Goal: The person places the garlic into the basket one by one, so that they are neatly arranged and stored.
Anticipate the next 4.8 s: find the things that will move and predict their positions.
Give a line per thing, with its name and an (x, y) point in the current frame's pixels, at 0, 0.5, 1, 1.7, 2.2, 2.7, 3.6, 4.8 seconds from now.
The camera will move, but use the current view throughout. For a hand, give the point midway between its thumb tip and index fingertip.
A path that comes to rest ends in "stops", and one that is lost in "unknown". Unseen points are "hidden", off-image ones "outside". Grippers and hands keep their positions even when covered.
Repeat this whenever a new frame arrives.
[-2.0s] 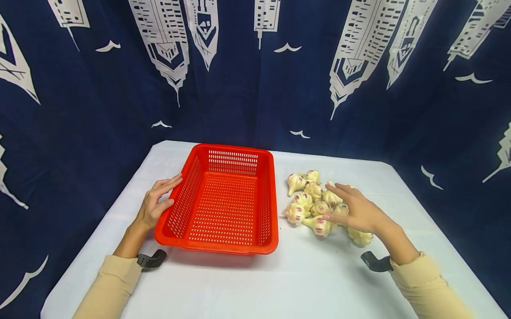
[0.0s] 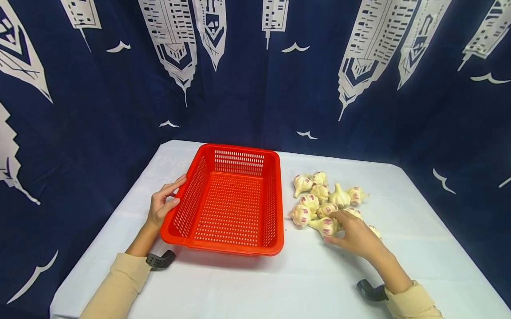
garlic bulb: (327, 227) (329, 229) (332, 230) (335, 225) (332, 216) (324, 203) (309, 182) (263, 154)
right hand: (332, 227) (333, 229) (336, 231) (339, 228) (335, 218) (329, 205) (314, 185) (269, 158)

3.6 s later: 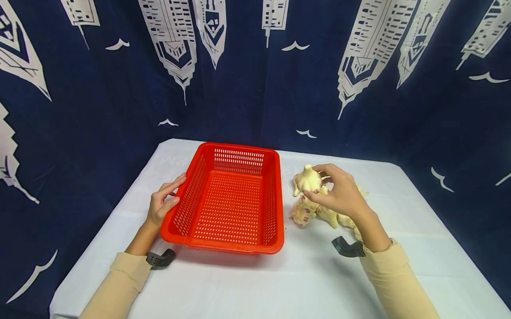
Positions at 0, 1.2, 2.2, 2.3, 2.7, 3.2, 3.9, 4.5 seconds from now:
garlic bulb: (309, 181) (263, 153) (235, 149) (233, 149) (227, 153) (218, 159) (217, 164) (216, 170)
right hand: (314, 184) (269, 157) (241, 153) (239, 152) (233, 155) (224, 161) (224, 167) (223, 172)

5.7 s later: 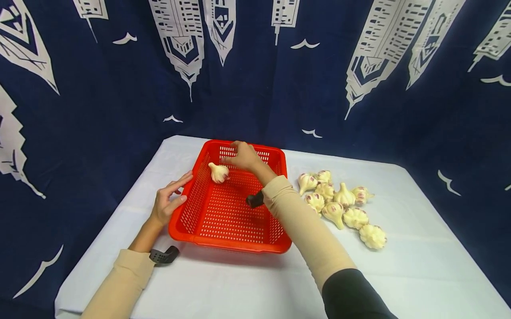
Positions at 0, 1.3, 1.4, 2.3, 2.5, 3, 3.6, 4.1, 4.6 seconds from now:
right hand: (232, 152) (259, 155) (262, 156) (289, 171) (297, 176) (311, 193) (310, 211) (311, 217) (310, 219)

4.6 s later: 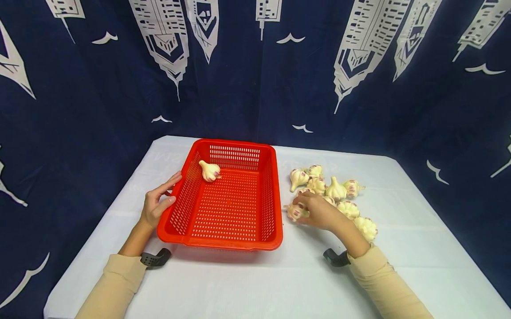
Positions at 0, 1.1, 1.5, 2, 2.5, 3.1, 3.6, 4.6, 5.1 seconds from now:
garlic bulb: (297, 212) (301, 204) (302, 199) (298, 192) (290, 189) (282, 185) (272, 181) (250, 164) (233, 155)
right hand: (301, 215) (302, 204) (303, 198) (299, 188) (293, 188) (286, 185) (277, 181) (254, 165) (239, 156)

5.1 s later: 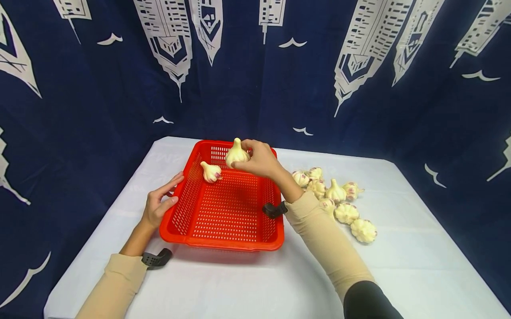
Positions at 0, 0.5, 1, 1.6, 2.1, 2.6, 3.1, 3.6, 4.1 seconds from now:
garlic bulb: (236, 156) (230, 149) (227, 153) (231, 165) (231, 168) stops
right hand: (241, 157) (234, 149) (233, 154) (237, 168) (237, 169) (233, 170) (233, 170) (235, 163) (241, 150)

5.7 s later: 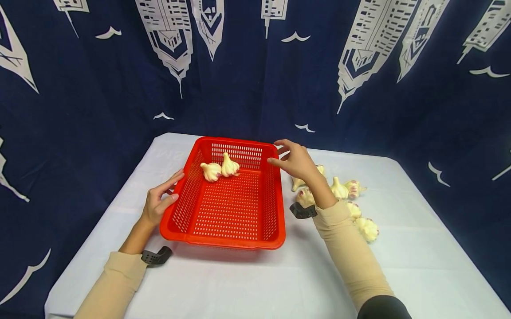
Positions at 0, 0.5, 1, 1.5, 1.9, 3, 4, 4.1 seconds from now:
garlic bulb: (305, 198) (305, 198) (305, 198) (305, 198) (305, 197) (305, 187) (305, 175) (305, 175)
right hand: (276, 152) (293, 161) (305, 171) (310, 182) (306, 188) (307, 182) (310, 176) (308, 176)

